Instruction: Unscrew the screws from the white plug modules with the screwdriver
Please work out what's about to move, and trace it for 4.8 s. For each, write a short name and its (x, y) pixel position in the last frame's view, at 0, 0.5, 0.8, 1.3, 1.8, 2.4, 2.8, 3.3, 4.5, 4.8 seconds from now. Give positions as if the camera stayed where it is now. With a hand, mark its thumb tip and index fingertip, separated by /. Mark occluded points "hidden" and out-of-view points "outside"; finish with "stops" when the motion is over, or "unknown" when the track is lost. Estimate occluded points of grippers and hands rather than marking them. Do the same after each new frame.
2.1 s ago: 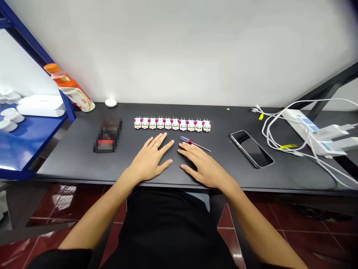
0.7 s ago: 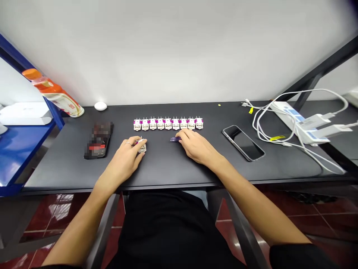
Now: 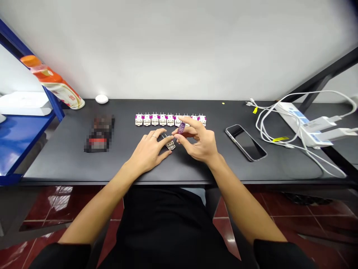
small purple-handled screwdriver: (178, 133) (180, 130) (179, 126) (179, 128) (180, 125) (177, 127) (177, 125) stops
left hand: (169, 150)/(173, 137) (168, 147)/(169, 139) (170, 143)/(169, 138) stops
right hand: (176, 136)/(175, 118) (180, 130)/(178, 116) (178, 124)/(175, 112) (178, 129)/(175, 116) (177, 121)/(175, 113) (172, 124)/(171, 115) (177, 121)/(170, 112) (174, 116)/(171, 110) (175, 120)/(168, 115) (180, 119)/(171, 111)

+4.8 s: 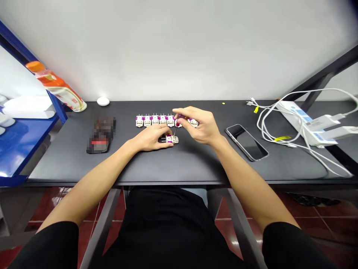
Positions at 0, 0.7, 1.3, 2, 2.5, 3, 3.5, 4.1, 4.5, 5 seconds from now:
right hand: (179, 120)/(170, 113) (177, 120)/(169, 110) (172, 126)/(167, 115) (174, 123)/(166, 115) (176, 123)/(166, 110) (177, 124)/(166, 109) (179, 122)/(166, 113) (178, 122)/(168, 108) (174, 124)/(169, 112) (173, 123)/(170, 117)

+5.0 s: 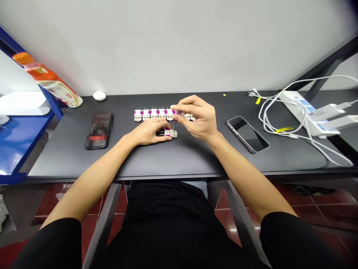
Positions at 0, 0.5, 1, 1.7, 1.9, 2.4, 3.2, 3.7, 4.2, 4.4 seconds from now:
right hand: (172, 116)/(170, 109) (172, 117)/(170, 107) (173, 117)/(169, 107) (176, 117)/(167, 106) (175, 115)/(168, 105) (178, 114)/(170, 105) (180, 114)/(169, 103) (178, 116)/(167, 104) (176, 118)/(167, 107) (175, 116)/(170, 105)

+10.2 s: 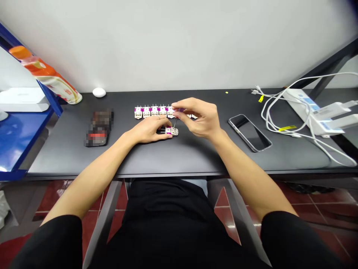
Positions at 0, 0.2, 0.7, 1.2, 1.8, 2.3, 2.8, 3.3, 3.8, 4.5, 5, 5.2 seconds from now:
right hand: (175, 115)/(169, 107) (177, 115)/(170, 106) (176, 114)/(169, 106) (178, 112)/(169, 100) (181, 111)/(173, 96) (178, 115)/(170, 103) (177, 116)/(168, 106) (173, 117)/(169, 107) (176, 118)/(165, 107) (177, 116)/(169, 105) (177, 120)/(173, 113) (178, 119)/(172, 113)

